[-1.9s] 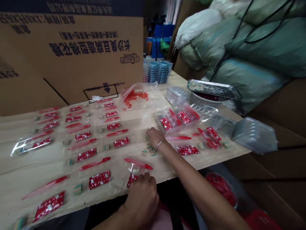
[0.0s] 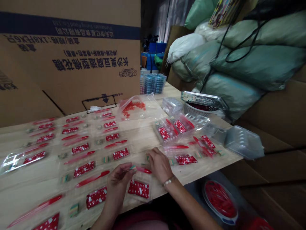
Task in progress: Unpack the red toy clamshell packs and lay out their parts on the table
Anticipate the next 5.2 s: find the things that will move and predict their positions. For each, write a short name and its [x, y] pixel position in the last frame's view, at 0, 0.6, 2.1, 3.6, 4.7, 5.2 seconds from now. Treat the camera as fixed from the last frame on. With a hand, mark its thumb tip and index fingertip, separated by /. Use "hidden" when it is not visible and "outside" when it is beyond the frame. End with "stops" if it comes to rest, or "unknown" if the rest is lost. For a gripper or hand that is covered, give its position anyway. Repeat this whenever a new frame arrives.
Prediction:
small green striped toy pieces: [133, 168] [133, 159] [125, 169] [130, 178] [122, 174] [112, 185]
left hand: [136, 170]/[132, 166] [132, 163]/[129, 162] [125, 171]/[123, 169] [131, 181]/[129, 181] [126, 176]/[126, 172] unknown
right hand: [149, 158]/[145, 159] [137, 155]/[139, 156] [125, 172]/[126, 174] [138, 171]/[134, 173] [152, 163]/[148, 161] [188, 106]/[189, 106]

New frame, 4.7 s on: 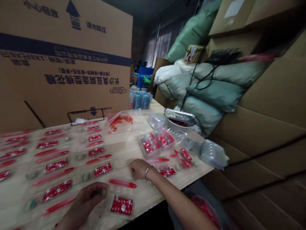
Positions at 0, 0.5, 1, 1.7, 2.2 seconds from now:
small green striped toy pieces: [103, 191] [91, 204] [75, 221] [109, 212] [105, 203]
right hand: [136, 177]/[133, 176] [168, 123]/[169, 123] [171, 111]/[178, 118] [115, 209]/[112, 208] [110, 201]/[105, 204]

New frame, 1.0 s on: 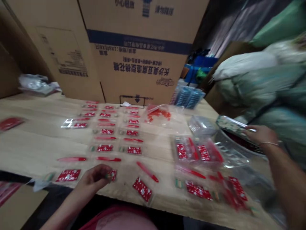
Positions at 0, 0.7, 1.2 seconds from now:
small green striped toy pieces: [109, 176] [131, 185] [129, 175]
left hand: [112, 180]/[110, 176] [121, 190]/[127, 177] [125, 183]/[125, 190]
right hand: [233, 118]/[243, 131] [136, 186]/[134, 184] [132, 176]/[129, 176]

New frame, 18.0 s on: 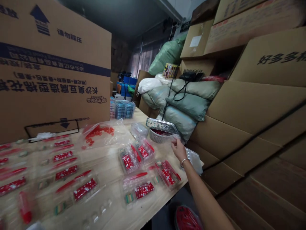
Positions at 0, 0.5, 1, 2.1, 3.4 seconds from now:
right hand: [172, 144]/[170, 140] [108, 224]/[103, 199] outside outside unknown

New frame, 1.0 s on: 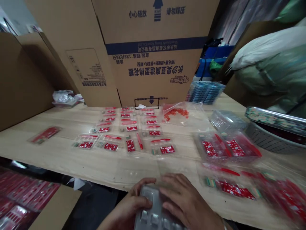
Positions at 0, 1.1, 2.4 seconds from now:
stack of clear plastic trays: [157, 212] outside [83, 220]
left hand: [150, 204]/[154, 180] [160, 210]/[164, 192] [68, 211]/[71, 207]
right hand: [164, 198]/[156, 187] [186, 210]/[180, 207] [87, 196]/[92, 189]

